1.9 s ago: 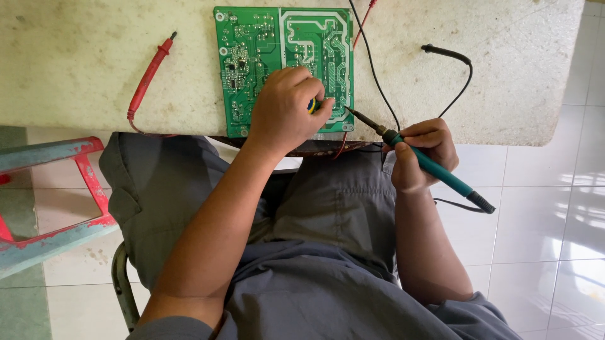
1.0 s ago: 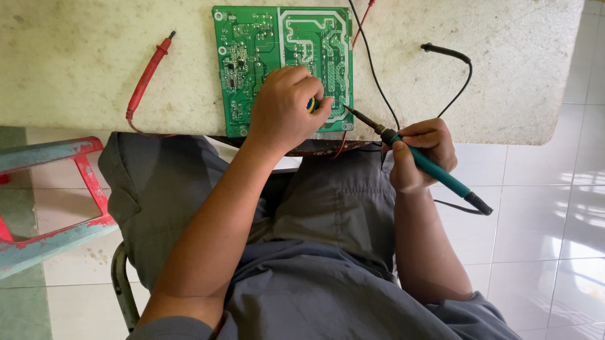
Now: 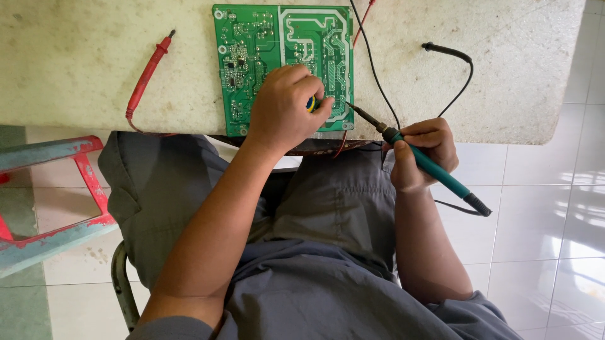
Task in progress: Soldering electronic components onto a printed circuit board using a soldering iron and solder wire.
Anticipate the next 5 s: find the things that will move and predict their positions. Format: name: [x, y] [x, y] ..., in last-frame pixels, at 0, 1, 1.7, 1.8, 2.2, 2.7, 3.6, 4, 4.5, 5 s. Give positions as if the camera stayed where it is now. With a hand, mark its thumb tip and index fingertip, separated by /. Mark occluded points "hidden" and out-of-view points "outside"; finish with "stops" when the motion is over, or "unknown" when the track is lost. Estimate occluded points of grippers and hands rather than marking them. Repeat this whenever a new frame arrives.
teal-handled soldering iron: [420, 158] [419, 158] [420, 160] [420, 159] [418, 160] [419, 160] [419, 159] [428, 151] [440, 132] [397, 164]
yellow and blue solder wire spool: [309, 103] [309, 103] [308, 105] [308, 105] [308, 105] [308, 105] [307, 104] [303, 99] [288, 135] [311, 184]
left hand: [327, 97]/[317, 102] [326, 95]/[317, 102] [327, 100]/[317, 104] [326, 100]/[317, 104] [325, 99]/[317, 104] [326, 99]/[317, 104] [325, 98]/[316, 104] [335, 99]/[319, 97] [313, 143]/[307, 113] [327, 196]/[316, 170]
right hand: [394, 139]/[403, 147] [393, 139]/[402, 145] [395, 141]/[405, 147] [396, 141]/[405, 147] [390, 142]/[401, 147] [390, 142]/[400, 147] [396, 139]/[405, 146] [417, 134]/[422, 139] [446, 140]/[453, 110] [355, 174]/[385, 174]

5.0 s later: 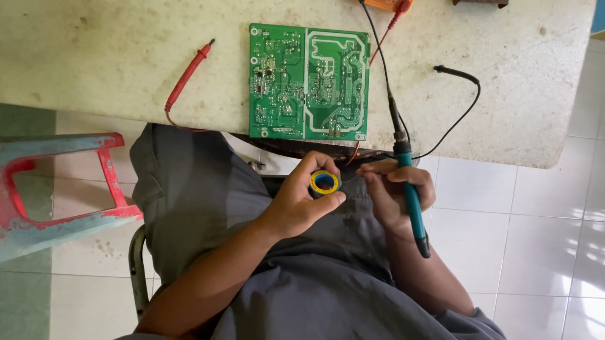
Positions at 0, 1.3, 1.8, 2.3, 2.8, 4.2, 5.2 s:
teal-handled soldering iron: [406, 170] [424, 164] [410, 167] [404, 171] [411, 166] [425, 167] [381, 60]
yellow and blue solder wire spool: [324, 183] [331, 181] [329, 182] [334, 182] [333, 183] [301, 171] [235, 53]
left hand: [339, 194]/[330, 171] [343, 186]/[348, 187] [339, 180]/[347, 181] [347, 180]/[355, 182] [349, 189]/[354, 187] [315, 177]/[321, 174] [250, 65]/[242, 37]
right hand: [366, 177]/[394, 179] [382, 162]/[406, 172] [364, 177]/[395, 173] [356, 178]/[392, 180] [366, 171]/[400, 174] [384, 171]/[418, 173] [378, 60]/[382, 51]

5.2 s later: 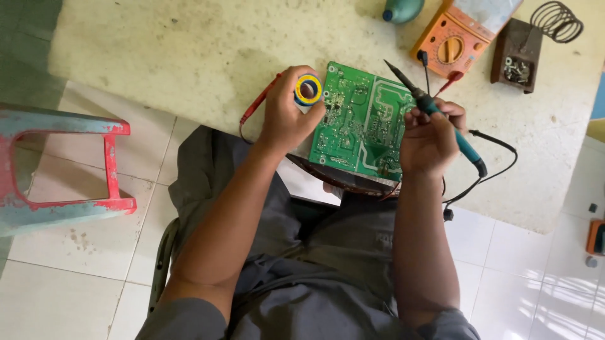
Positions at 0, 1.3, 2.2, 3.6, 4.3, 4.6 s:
teal-handled soldering iron: [440, 118] [425, 125] [419, 130] [411, 135] stops
yellow and blue solder wire spool: [307, 90] [300, 103] [304, 111] stops
left hand: [318, 102]/[319, 78] [316, 111]/[320, 86] [315, 114]/[323, 100] [314, 115]/[316, 108] stops
right hand: [436, 117]/[443, 110] [418, 117]/[418, 108] [408, 121]/[410, 115] [393, 122]/[398, 120] stops

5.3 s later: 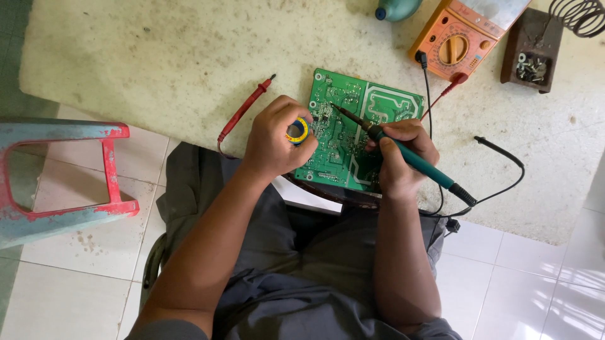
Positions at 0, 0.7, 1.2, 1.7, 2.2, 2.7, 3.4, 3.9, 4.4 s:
teal-handled soldering iron: [404, 153] [404, 153] [404, 154] [404, 154] [403, 153] [420, 146] [421, 159] stops
yellow and blue solder wire spool: [295, 129] [296, 129] [296, 128] [299, 126] [297, 128] [309, 124] stops
left hand: [307, 132]/[310, 126] [308, 131]/[311, 123] [310, 129]/[313, 121] [313, 129]/[318, 111] [311, 130]/[317, 114] [319, 126]/[330, 114] stops
right hand: [381, 139]/[387, 137] [382, 138]/[387, 137] [384, 138]/[389, 137] [382, 139]/[387, 138] [384, 138]/[388, 137] [411, 138]/[416, 134] [408, 147]/[412, 146] [403, 148]/[406, 148] [399, 147]/[404, 148]

